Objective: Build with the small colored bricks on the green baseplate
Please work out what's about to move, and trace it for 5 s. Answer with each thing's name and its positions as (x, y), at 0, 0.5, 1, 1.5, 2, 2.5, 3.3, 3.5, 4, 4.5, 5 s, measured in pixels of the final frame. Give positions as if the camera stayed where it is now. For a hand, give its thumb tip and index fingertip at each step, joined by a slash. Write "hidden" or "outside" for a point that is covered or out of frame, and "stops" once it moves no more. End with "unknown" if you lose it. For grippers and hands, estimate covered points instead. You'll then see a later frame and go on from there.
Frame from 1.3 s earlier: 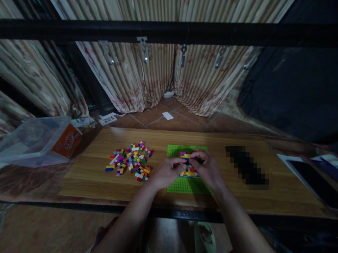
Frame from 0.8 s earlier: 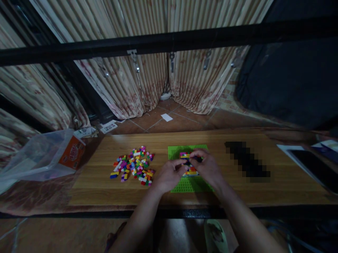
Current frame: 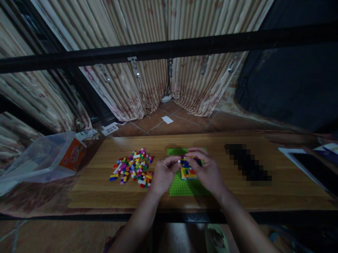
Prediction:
green and pink brick piece: hidden hidden hidden hidden hidden hidden hidden hidden (170, 161) (178, 161) (179, 160)
left hand: (182, 164)/(183, 159) (181, 164)/(179, 153) (182, 167)/(187, 164) (183, 168)/(188, 164) (183, 169)/(188, 165) (184, 171)/(189, 166) (144, 169)/(148, 164) (146, 168)/(149, 165) (171, 162)/(172, 157) (179, 162)/(180, 158) (182, 164)/(182, 161)
right hand: (189, 158)/(185, 157) (187, 160)/(183, 161) (187, 164)/(184, 165) (189, 162)/(187, 160) (188, 161)/(187, 161) (189, 162)/(187, 160) (192, 157)/(191, 156) (194, 155)/(193, 155) (184, 160)/(181, 157) (182, 162)/(179, 161) (181, 163)/(179, 162)

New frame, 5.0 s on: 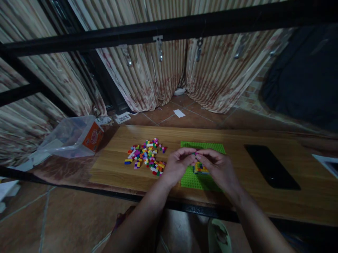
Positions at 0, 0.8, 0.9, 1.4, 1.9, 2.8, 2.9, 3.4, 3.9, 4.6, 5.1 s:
small yellow brick: hidden hidden hidden (171, 152) (193, 153) hidden hidden hidden hidden hidden hidden
left hand: (199, 156)/(199, 153) (154, 156)/(156, 151) (151, 157)/(154, 152) (172, 153)/(171, 154) (194, 156)/(194, 155) (196, 160)/(195, 161) (198, 160)/(197, 161) (200, 158)/(198, 157) (197, 153)/(196, 154) (200, 155)/(195, 153) (193, 151)/(194, 155)
right hand: (197, 156)/(195, 155) (201, 154)/(198, 153) (201, 154)/(198, 153) (199, 155)/(195, 153) (193, 158)/(192, 154) (218, 146)/(219, 145) (218, 147)/(218, 145) (216, 148)/(215, 147) (218, 147)/(216, 145) (214, 149)/(213, 148) (207, 153)/(205, 152)

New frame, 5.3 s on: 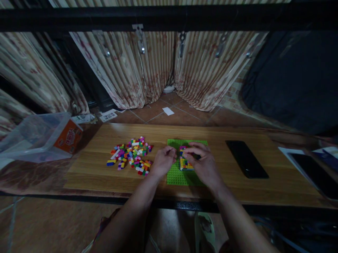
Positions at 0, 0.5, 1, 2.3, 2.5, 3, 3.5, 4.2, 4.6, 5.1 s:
left hand: (175, 151)/(177, 154) (179, 154)/(180, 158) (179, 154)/(180, 157) (166, 150)/(169, 154) (151, 150)/(151, 149) (148, 150)/(149, 149) (180, 158)/(182, 156) (180, 155)/(182, 156) (178, 153)/(182, 149) (181, 156)/(183, 155)
right hand: (185, 154)/(183, 152) (183, 154)/(181, 153) (184, 154)/(180, 153) (193, 151)/(191, 147) (194, 150)/(192, 147) (193, 149)/(192, 147) (182, 156)/(178, 152) (185, 155)/(180, 154) (190, 151)/(188, 149) (197, 150)/(193, 148)

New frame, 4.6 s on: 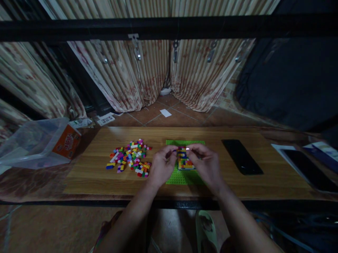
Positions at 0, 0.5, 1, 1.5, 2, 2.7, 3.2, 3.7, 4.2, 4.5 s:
left hand: (176, 154)/(180, 149) (179, 156)/(181, 155) (180, 159)/(182, 159) (180, 159)/(181, 157) (180, 158)/(182, 159) (185, 157)/(189, 157) (185, 157)/(189, 150) (183, 158)/(186, 145) stops
right hand: (187, 152)/(185, 149) (194, 150)/(190, 148) (188, 157)/(185, 155) (189, 157)/(187, 155) (189, 157)/(187, 156) (195, 150)/(192, 149) (195, 151)/(192, 149) (189, 154)/(190, 145) (189, 154)/(188, 147) (188, 155)/(188, 149)

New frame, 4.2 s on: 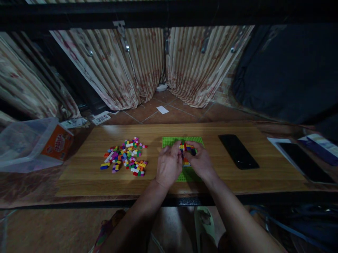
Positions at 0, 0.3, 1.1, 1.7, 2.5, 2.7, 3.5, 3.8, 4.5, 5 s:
small pink brick: hidden hidden hidden (159, 150) (176, 146) (176, 148) (180, 150) hidden hidden hidden
left hand: (179, 155)/(182, 142) (180, 155)/(180, 143) (146, 168)/(145, 163) (159, 151)/(159, 153) (178, 150)/(177, 149) (179, 150)/(177, 151) (172, 155)/(173, 154) (176, 160)/(179, 156) (179, 163)/(183, 156) (179, 163)/(183, 156)
right hand: (185, 151)/(184, 143) (185, 152)/(184, 146) (190, 146)/(190, 142) (190, 144)/(187, 141) (179, 149)/(176, 150) (179, 150)/(176, 153) (181, 151)/(180, 150) (180, 153)/(178, 154) (183, 151)/(182, 151) (183, 152)/(181, 152)

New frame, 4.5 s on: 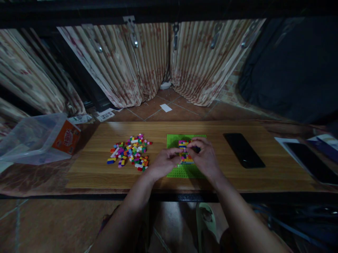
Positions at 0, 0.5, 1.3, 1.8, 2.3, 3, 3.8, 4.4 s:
small yellow brick: hidden hidden (179, 150) (180, 151) (172, 148) (177, 151) stops
left hand: (184, 159)/(188, 153) (184, 159)/(188, 153) (183, 152)/(180, 149) (184, 154)/(183, 149) (172, 150)/(173, 147) (175, 153)/(179, 153) stops

